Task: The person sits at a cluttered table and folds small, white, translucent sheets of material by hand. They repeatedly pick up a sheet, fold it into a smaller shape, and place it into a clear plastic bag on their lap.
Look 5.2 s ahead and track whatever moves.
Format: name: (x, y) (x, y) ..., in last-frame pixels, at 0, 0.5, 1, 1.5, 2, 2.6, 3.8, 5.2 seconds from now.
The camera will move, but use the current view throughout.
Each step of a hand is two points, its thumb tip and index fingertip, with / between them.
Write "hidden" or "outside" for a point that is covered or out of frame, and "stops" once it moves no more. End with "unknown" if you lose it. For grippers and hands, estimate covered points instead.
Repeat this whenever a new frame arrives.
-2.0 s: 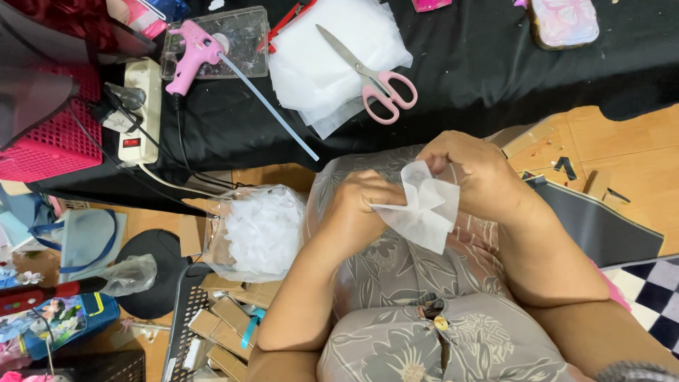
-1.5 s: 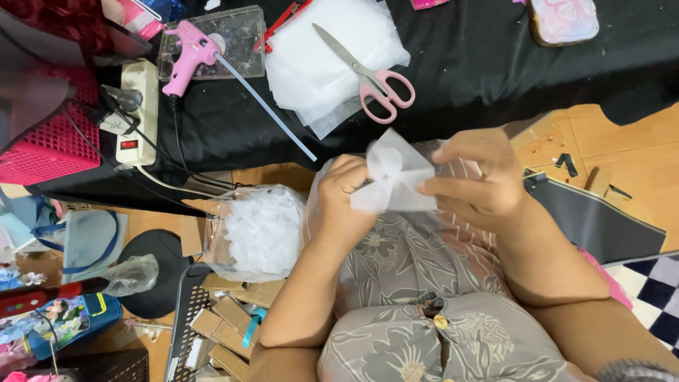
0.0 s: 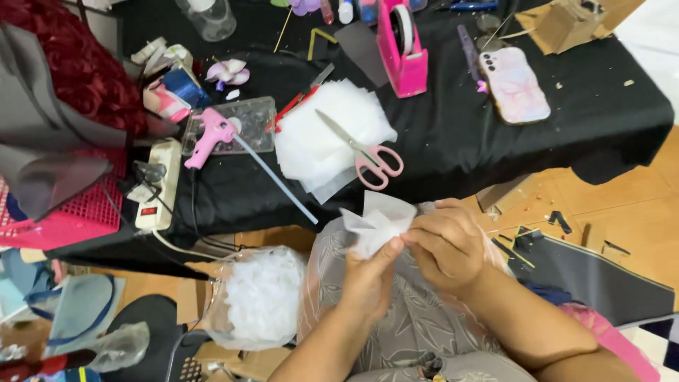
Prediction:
folded white translucent sheet: (377, 224) (391, 257) (370, 228) (343, 231) (334, 232) (334, 230) (332, 226) (333, 215)
pink tape dispenser: (401, 48) (401, 48) (401, 48) (401, 48) (403, 48) (404, 49) (417, 42) (412, 48)
left hand: (399, 242)/(390, 216) (402, 247)/(403, 243) (395, 235)/(385, 218) (370, 233)/(359, 215) (357, 230)/(345, 217) (358, 229)/(347, 214) (354, 228)/(343, 211) (352, 216)/(345, 206)
right hand: (410, 239)/(406, 236) (412, 245)/(411, 250) (401, 236)/(399, 230) (420, 87)/(423, 71) (422, 46)/(429, 63) (426, 43)/(429, 55) (427, 50)/(427, 59) (426, 57)/(427, 66)

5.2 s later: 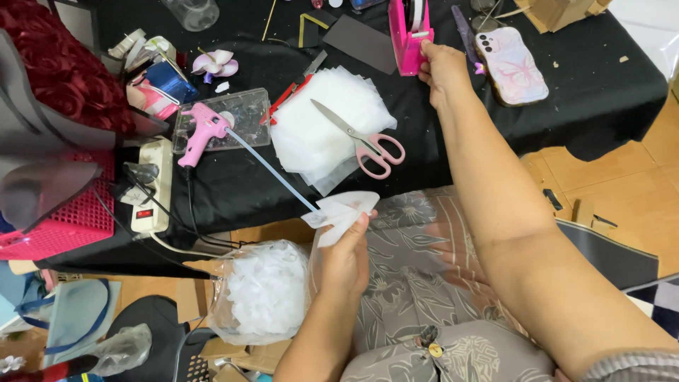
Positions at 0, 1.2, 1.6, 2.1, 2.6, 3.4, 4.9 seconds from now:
folded white translucent sheet: (341, 214) (386, 237) (400, 244) (385, 240) (396, 231) (430, 245) (424, 227)
pink tape dispenser: (410, 32) (435, 89) stops
left hand: (362, 215)/(352, 204) (415, 252)/(397, 232) (412, 254)/(398, 234) (409, 251)/(399, 230) (418, 248)/(405, 226) (424, 242)/(390, 209) (415, 246)/(408, 244)
right hand: (424, 42)/(425, 50) (415, 262)/(427, 259) (417, 261)/(425, 255) (408, 255)/(412, 247) (415, 253)/(415, 241) (440, 268)/(446, 252) (425, 245)/(434, 234)

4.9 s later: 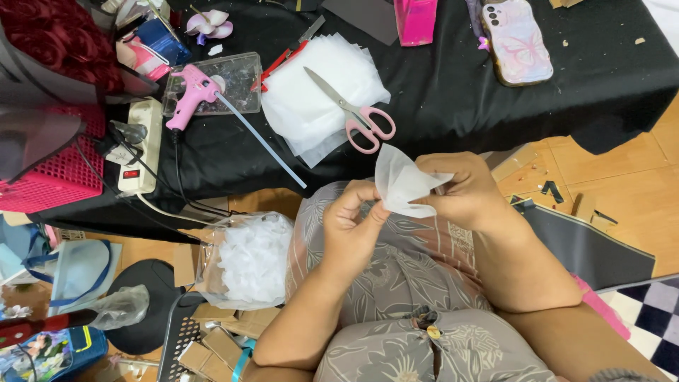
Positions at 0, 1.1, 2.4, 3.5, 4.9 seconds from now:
folded white translucent sheet: (404, 183) (388, 186) (358, 197) (346, 180) (346, 189)
left hand: (393, 200)/(387, 198) (391, 198)/(382, 181) (386, 195)/(382, 193) (373, 186)/(362, 171) (375, 187)/(364, 177)
right hand: (403, 200)/(413, 191) (394, 197)/(402, 192) (394, 192)/(392, 160) (380, 183)/(382, 198) (376, 186)/(381, 185)

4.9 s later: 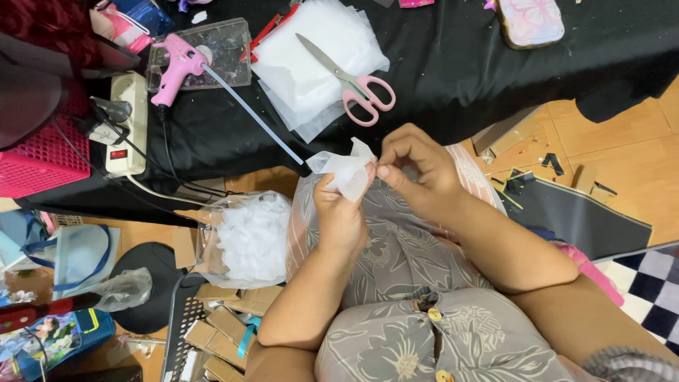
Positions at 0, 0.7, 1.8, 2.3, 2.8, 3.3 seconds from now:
folded white translucent sheet: (346, 170) (338, 164) (358, 169) (394, 144) (350, 153) (230, 217)
left hand: (376, 167)/(364, 156) (365, 163)/(354, 154) (393, 170)/(365, 146) (389, 191)/(385, 183) (342, 185)/(352, 187) (221, 259)/(243, 241)
right hand: (378, 166)/(382, 164) (374, 178)/(389, 156) (384, 165)/(379, 159) (399, 157)/(401, 156) (374, 193)/(393, 116) (301, 249)/(283, 176)

